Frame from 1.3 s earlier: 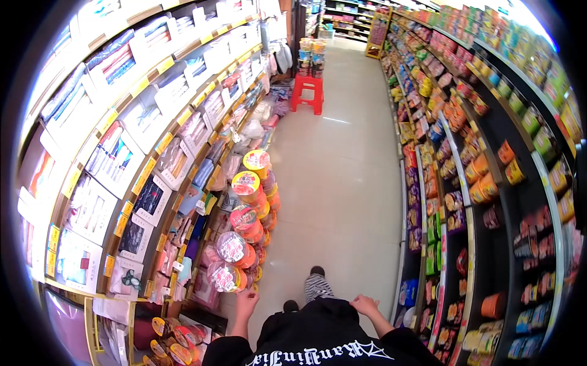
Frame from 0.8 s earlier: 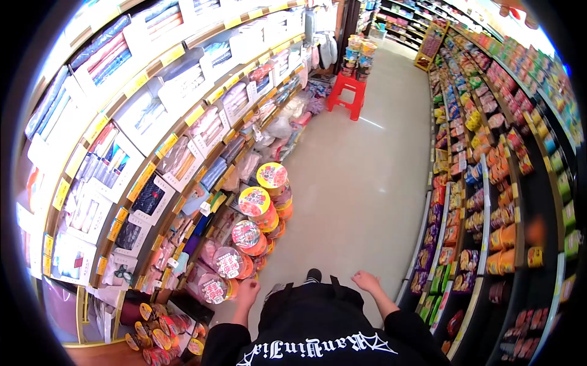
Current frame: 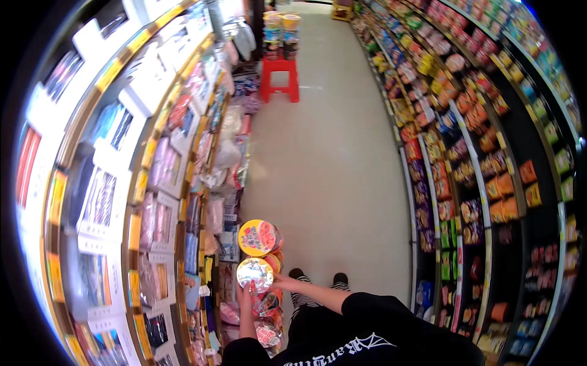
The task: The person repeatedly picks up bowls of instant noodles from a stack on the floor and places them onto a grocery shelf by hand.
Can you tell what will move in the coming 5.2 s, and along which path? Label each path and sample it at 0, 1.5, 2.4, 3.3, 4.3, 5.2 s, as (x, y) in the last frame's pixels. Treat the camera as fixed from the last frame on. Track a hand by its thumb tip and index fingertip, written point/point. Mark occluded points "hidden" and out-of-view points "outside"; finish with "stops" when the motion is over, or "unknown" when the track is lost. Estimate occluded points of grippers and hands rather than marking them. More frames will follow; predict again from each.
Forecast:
yellow-lidded instant noodle bowl: (255, 275) (529, 219) (542, 178) (543, 179) (539, 205) (527, 313)
left hand: (250, 280)/(244, 275) (506, 216)/(511, 197) (527, 176)/(530, 167) (527, 182)/(531, 170) (521, 200)/(531, 202) (508, 302)/(516, 307)
right hand: (268, 284)/(263, 273) (515, 241)/(525, 233) (532, 190)/(538, 198) (536, 194)/(539, 199) (525, 210)/(528, 227) (515, 307)/(500, 336)

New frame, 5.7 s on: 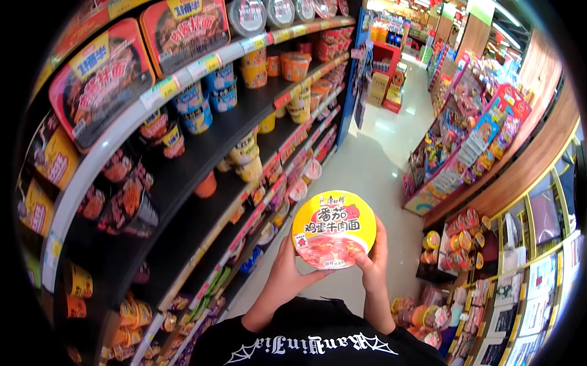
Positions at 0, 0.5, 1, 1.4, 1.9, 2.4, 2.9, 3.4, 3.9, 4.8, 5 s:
yellow-lidded instant noodle bowl: (334, 231) (307, 142) (293, 68) (286, 71) (290, 66) (289, 67) (290, 67) (291, 69) (290, 72) (294, 71) (295, 71)
orange instant noodle bowl: (295, 66) (295, 66) (295, 66) (295, 66) (306, 60) (301, 69) (307, 68) (310, 66) (312, 64) stops
left hand: (330, 268)/(305, 226) (302, 170)/(280, 139) (297, 85)/(268, 76) (281, 83)/(262, 83) (284, 76)/(268, 79) (279, 76)/(266, 82) (281, 76)/(269, 82) (282, 77)/(271, 80) (276, 77)/(258, 85) (278, 69)/(267, 70) (280, 69)/(266, 69)
right hand: (356, 253)/(368, 213) (325, 143)/(329, 129) (306, 71)/(302, 59) (295, 73)/(290, 67) (303, 57)/(299, 49) (281, 63)/(276, 59) (286, 60)/(281, 58) (290, 62)/(286, 60) stops

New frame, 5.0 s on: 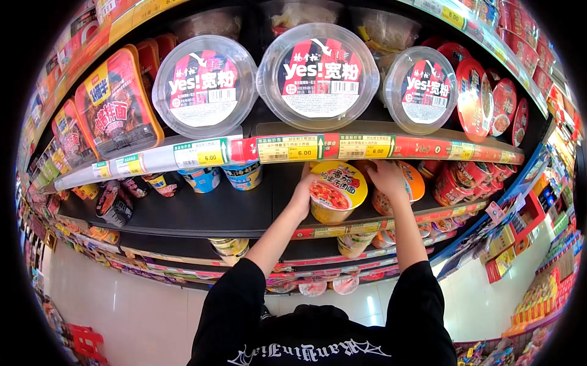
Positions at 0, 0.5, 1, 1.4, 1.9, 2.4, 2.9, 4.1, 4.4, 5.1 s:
yellow-lidded instant noodle bowl: (336, 190) (349, 192) (346, 183) stops
yellow-lidded instant noodle bowl: hidden hidden hidden hidden hidden hidden hidden hidden outside (126, 340)
left hand: (319, 172)/(316, 156) (326, 180)/(315, 170) (230, 329)/(225, 312) outside unknown
right hand: (367, 165)/(368, 155) (385, 162)/(385, 155) (294, 289)/(290, 290) (212, 359)/(211, 359) outside unknown

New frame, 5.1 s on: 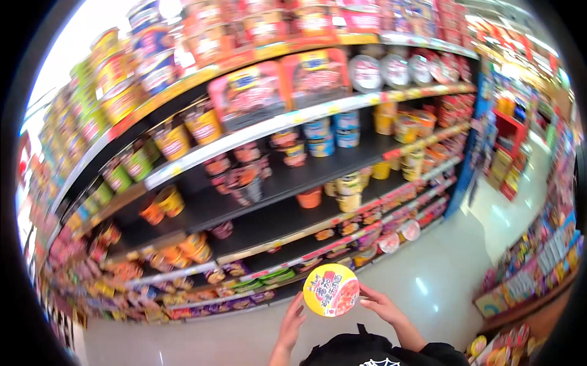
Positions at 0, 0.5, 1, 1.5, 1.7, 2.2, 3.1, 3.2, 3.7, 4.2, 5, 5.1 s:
yellow-lidded instant noodle bowl: (331, 290) (390, 245) (390, 178) (388, 142) (386, 126) (384, 128) (380, 131) (381, 130) (378, 133) (382, 129) (387, 126) (387, 126)
left hand: (305, 315)/(302, 291) (369, 262)/(365, 237) (372, 192)/(367, 173) (383, 154)/(367, 137) (381, 132)/(366, 122) (387, 131)/(371, 127) (381, 126)/(368, 125) (381, 126)/(369, 124) (379, 133)/(365, 133) (389, 127)/(373, 123) (412, 124)/(400, 123) (415, 127)/(400, 124)
right hand: (360, 301)/(357, 281) (402, 271)/(413, 249) (401, 205)/(411, 183) (400, 163)/(406, 147) (401, 142)/(403, 128) (395, 137)/(391, 129) (387, 121)/(385, 120) (387, 119)/(385, 119) (386, 119)/(385, 118) (383, 121)/(384, 120) (421, 123)/(419, 118) (424, 124)/(422, 120)

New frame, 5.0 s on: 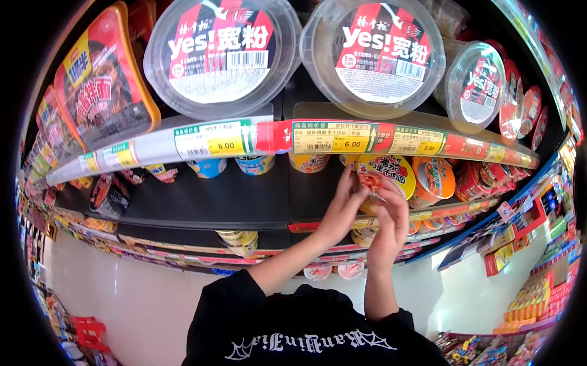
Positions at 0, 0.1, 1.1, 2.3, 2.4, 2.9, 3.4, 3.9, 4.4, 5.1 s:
left hand: (364, 187)/(351, 162) (372, 195)/(351, 164) outside unknown
right hand: (379, 206)/(383, 189) (388, 210)/(391, 197) (142, 332)/(143, 333) (67, 312)/(67, 311) (68, 312)/(68, 311) (57, 309)/(57, 308) (55, 304)/(55, 304) unknown

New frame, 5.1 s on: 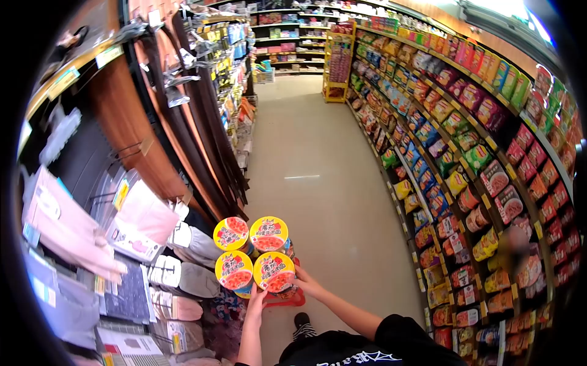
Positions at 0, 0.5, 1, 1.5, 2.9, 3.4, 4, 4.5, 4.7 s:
yellow-lidded instant noodle bowl: (274, 272) (312, 278) (447, 326) outside hidden hidden hidden hidden hidden
left hand: (267, 291)/(256, 280) (296, 288)/(290, 276) (438, 323)/(439, 313) outside unknown
right hand: (287, 278)/(289, 264) (340, 281)/(334, 272) (457, 343)/(458, 334) unknown

